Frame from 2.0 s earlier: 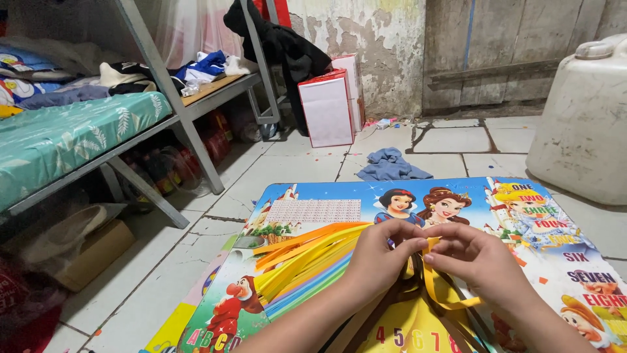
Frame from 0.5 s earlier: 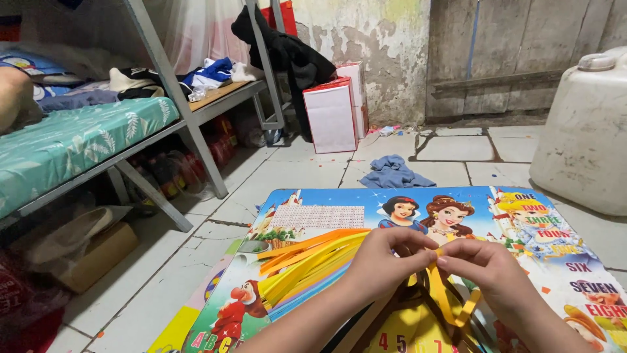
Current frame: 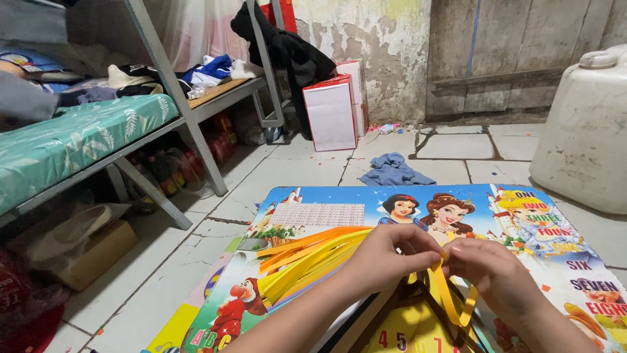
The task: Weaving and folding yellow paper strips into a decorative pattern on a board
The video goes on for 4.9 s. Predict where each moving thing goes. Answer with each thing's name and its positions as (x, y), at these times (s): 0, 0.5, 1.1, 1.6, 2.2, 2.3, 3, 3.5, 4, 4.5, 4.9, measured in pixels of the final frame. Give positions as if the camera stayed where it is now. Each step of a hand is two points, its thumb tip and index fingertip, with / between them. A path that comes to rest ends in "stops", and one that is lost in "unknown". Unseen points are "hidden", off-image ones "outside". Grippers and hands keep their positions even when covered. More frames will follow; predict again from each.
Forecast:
orange-yellow paper strip: (444, 294) (436, 295) (446, 290) (474, 284) (444, 296) (439, 292) (437, 298) (445, 297) (406, 291) (422, 297) (437, 295)
left hand: (433, 259)/(435, 258) (431, 260)/(431, 260) (429, 246)/(430, 247) (430, 250)/(433, 250) (421, 257)/(416, 251) (417, 252)/(406, 243) (417, 254)/(402, 244) (418, 250)/(403, 240) (424, 249)/(417, 245) (420, 257)/(422, 252) (430, 256)/(430, 250)
right hand: (458, 249)/(440, 259) (444, 259)/(438, 267) (448, 269)/(440, 260) (441, 267)/(441, 256) (440, 271)/(434, 262) (435, 264)/(425, 248) (430, 271)/(423, 271) (440, 268)/(428, 266) (438, 267)/(433, 262) (435, 267)/(429, 266) (442, 262)/(434, 267)

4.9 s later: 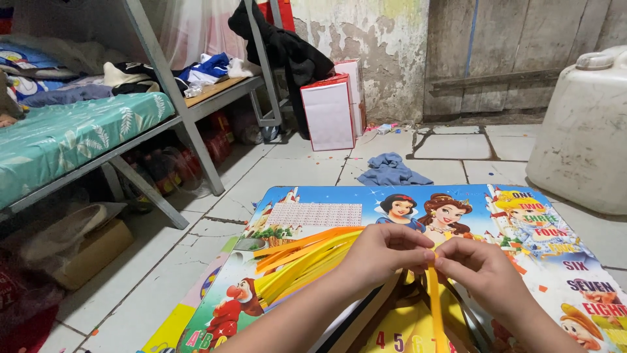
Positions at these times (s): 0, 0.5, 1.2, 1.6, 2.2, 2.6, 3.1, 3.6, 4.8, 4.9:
orange-yellow paper strip: (435, 297) (443, 308) (424, 294) (435, 293) (438, 300) (439, 298) (438, 301) (441, 294) (440, 296) (446, 304)
left hand: (428, 258)/(429, 251) (424, 275)/(429, 269) (415, 257)/(415, 258) (411, 257)/(412, 256) (418, 263)/(416, 262) (414, 256)/(409, 250) (413, 260)/(408, 253) (416, 257)/(411, 248) (432, 266)/(438, 258) (430, 272)/(437, 264)
right hand: (440, 264)/(432, 269) (442, 276)/(436, 283) (431, 268)/(423, 266) (430, 274)/(422, 269) (437, 277)/(427, 272) (431, 265)/(420, 271) (425, 276)/(419, 279) (434, 273)/(421, 269) (444, 268)/(439, 275) (445, 273)/(439, 279)

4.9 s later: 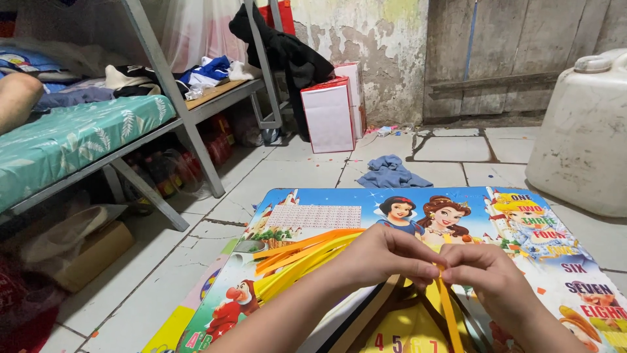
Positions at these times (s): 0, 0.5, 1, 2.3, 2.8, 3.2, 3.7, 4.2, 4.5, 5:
orange-yellow paper strip: (448, 306) (429, 307) (436, 298) (423, 282) (434, 291) (422, 293) (403, 304) (438, 296) (439, 308) (435, 300)
left hand: (431, 274)/(438, 266) (423, 267)/(420, 268) (421, 254)/(420, 256) (414, 258)/(414, 251) (414, 257)/(413, 252) (427, 258)/(423, 251) (423, 268)/(424, 266) (431, 270)/(436, 262) (422, 289)/(427, 279) (420, 272)/(423, 268)
right hand: (446, 276)/(441, 281) (435, 277)/(429, 282) (435, 272)/(426, 257) (428, 277)/(420, 274) (431, 275)/(422, 276) (437, 272)/(432, 267) (435, 274)/(432, 276) (448, 273)/(446, 282) (441, 286)/(440, 298) (436, 275)/(431, 283)

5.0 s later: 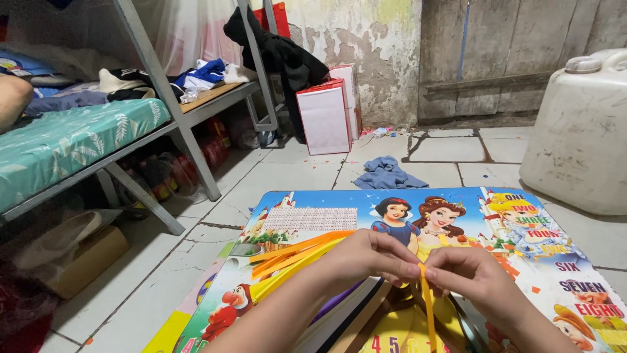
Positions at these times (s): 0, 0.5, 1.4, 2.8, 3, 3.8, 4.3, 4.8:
orange-yellow paper strip: (428, 301) (433, 294) (425, 290) (438, 266) (434, 303) (427, 287) (430, 290) (425, 260)
left hand: (412, 273)/(415, 269) (414, 257)/(414, 257) (413, 258)/(414, 256) (414, 260)/(415, 260) (406, 260)/(410, 253) (409, 257)/(405, 248) (412, 257)/(405, 251) (419, 262)/(414, 252)
right hand: (429, 276)/(424, 284) (428, 264)/(420, 269) (426, 267)/(420, 273) (428, 268)/(425, 264) (431, 275)/(422, 274) (426, 276)/(416, 276) (430, 274)/(416, 274) (429, 277)/(421, 273)

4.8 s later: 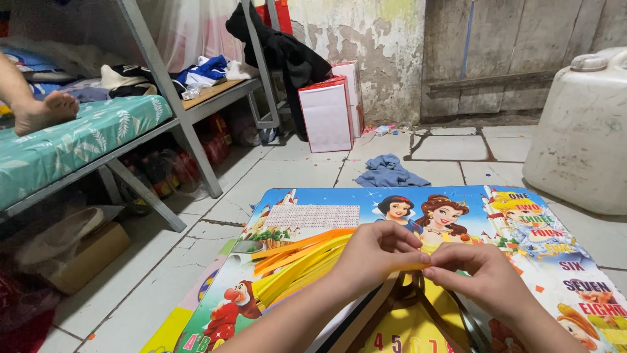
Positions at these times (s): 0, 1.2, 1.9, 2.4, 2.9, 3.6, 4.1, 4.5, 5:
orange-yellow paper strip: (428, 259) (446, 306) (433, 303) (431, 297) (430, 295) (423, 268) (425, 253) (427, 278) (427, 290)
left hand: (422, 261)/(417, 251) (432, 277)/(436, 272) (418, 275)/(423, 268) (417, 269)/(417, 266) (414, 267)/(415, 266) (410, 263)/(412, 265) (411, 263)/(413, 260) (411, 260)/(415, 263) (408, 263)/(405, 257)
right hand: (432, 276)/(424, 272) (448, 282)/(445, 290) (434, 276)/(428, 285) (433, 273)/(429, 279) (429, 272)/(424, 273) (426, 274)/(419, 271) (426, 271)/(427, 268) (431, 273)/(426, 272) (424, 272)/(418, 282)

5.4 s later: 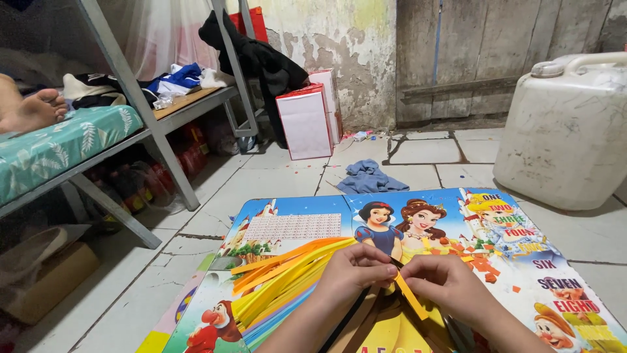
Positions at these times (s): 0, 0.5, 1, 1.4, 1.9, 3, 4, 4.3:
orange-yellow paper strip: (409, 295) (390, 285) (399, 298) (414, 307) (409, 295) (404, 268) (400, 273) (401, 276)
left hand: (391, 271)/(386, 264) (395, 271)/(398, 269) (399, 276)/(400, 271) (400, 293)/(405, 284) (395, 278)/(400, 273) (394, 274)/(397, 271) (396, 278)/(393, 262) (394, 272)/(396, 260)
right hand: (408, 284)/(399, 287) (410, 284)/(409, 285) (409, 284)/(409, 290) (414, 289)/(417, 300) (410, 281)/(407, 287) (410, 277)/(407, 277) (406, 282)/(400, 270) (410, 283)/(403, 273)

